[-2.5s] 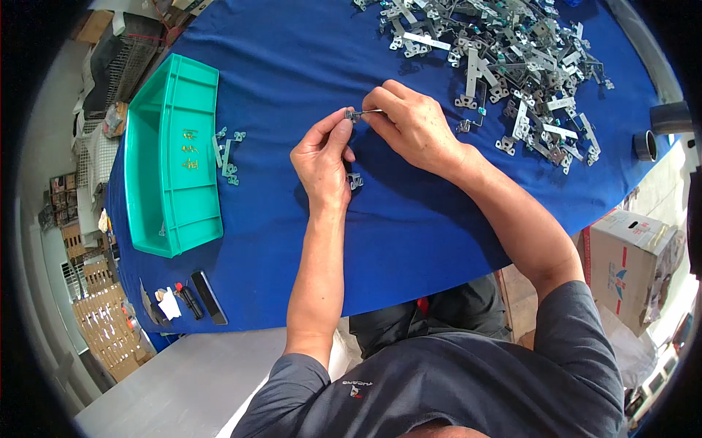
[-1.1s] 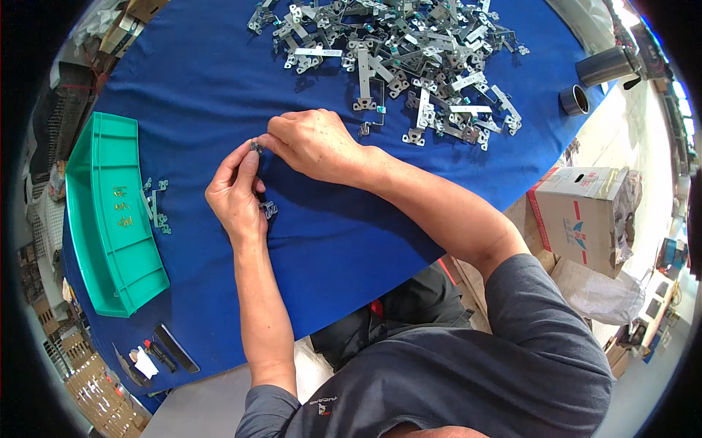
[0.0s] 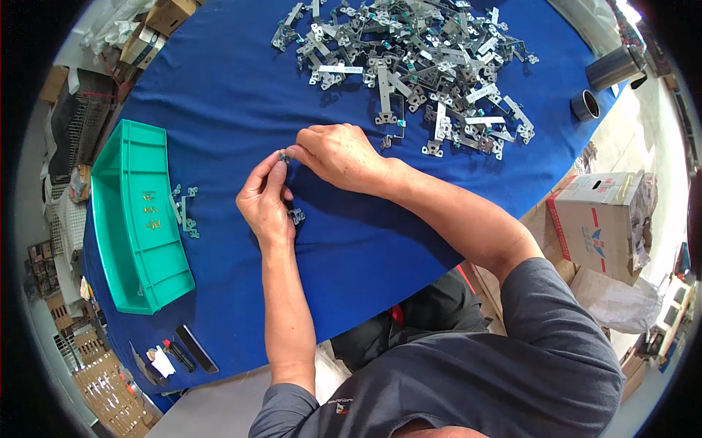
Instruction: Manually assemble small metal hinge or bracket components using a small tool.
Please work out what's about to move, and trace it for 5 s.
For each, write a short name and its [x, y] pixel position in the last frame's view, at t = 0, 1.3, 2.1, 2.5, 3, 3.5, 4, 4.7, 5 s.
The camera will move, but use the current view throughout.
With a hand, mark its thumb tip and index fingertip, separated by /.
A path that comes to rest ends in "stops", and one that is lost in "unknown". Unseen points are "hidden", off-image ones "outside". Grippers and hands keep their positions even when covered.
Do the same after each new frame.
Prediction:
thin metal pick tool: [293, 149] [306, 149] [310, 146] [304, 147] [308, 145] [308, 147] [301, 152] stops

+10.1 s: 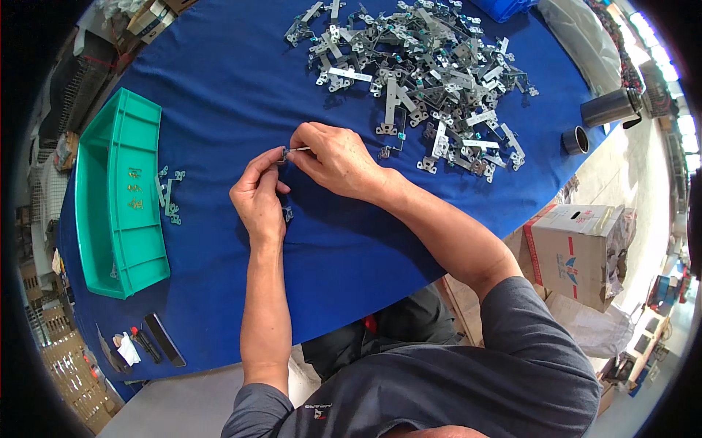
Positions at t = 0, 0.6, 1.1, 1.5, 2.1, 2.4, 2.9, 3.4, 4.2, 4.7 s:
silver metal hinge bracket: [282, 186] [286, 185] [275, 183] [264, 191] [264, 191] [264, 191] [260, 171] [277, 200] [295, 186] [295, 183]
thin metal pick tool: [302, 149] [313, 135] [309, 134] [296, 135] [306, 130] [305, 133] [307, 134] [311, 131] [318, 133] [312, 145]
left hand: [273, 164]/[279, 147] [278, 164]/[284, 146] [265, 162]/[269, 147] [325, 420]/[372, 396] outside [273, 233]/[289, 220] [260, 193]/[268, 177] [257, 156]/[266, 146] [293, 156]/[289, 136] [289, 155]/[288, 140]
right hand: [293, 153]/[304, 149] [303, 140]/[310, 135] [300, 136]/[310, 132] [294, 135]/[302, 130] [299, 133]/[308, 129] [297, 136]/[305, 131] [299, 137]/[308, 132] [302, 134]/[311, 130] [308, 136]/[315, 132] [308, 148]/[309, 144]

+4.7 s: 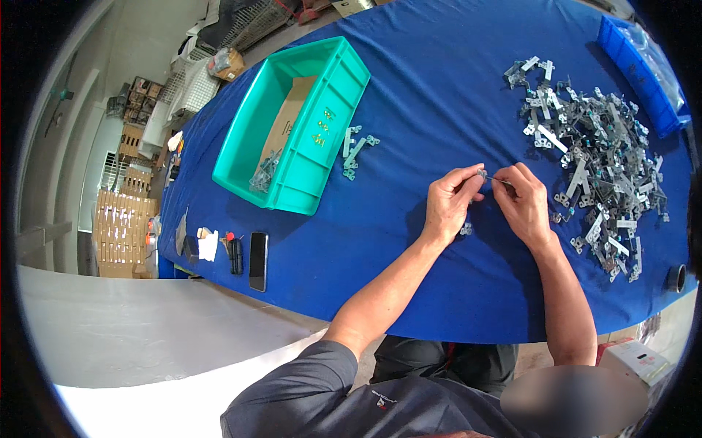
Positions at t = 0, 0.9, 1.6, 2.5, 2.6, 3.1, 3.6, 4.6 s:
silver metal hinge bracket: [471, 204] [465, 206] [454, 202] stops
thin metal pick tool: [501, 181] [497, 183] [484, 177] [482, 174] [490, 176] [495, 176] [491, 175] [490, 179]
left hand: [479, 179]/[482, 166] [477, 180]/[478, 169] [466, 175]/[466, 162] [466, 174]/[465, 162] [469, 175]/[468, 162] stops
right hand: [497, 182]/[500, 179] [493, 184]/[498, 180] [484, 182]/[490, 175] [483, 179]/[494, 180] [487, 180]/[497, 181] [492, 179]/[495, 176] [490, 178]/[497, 182] [484, 181]/[493, 178]

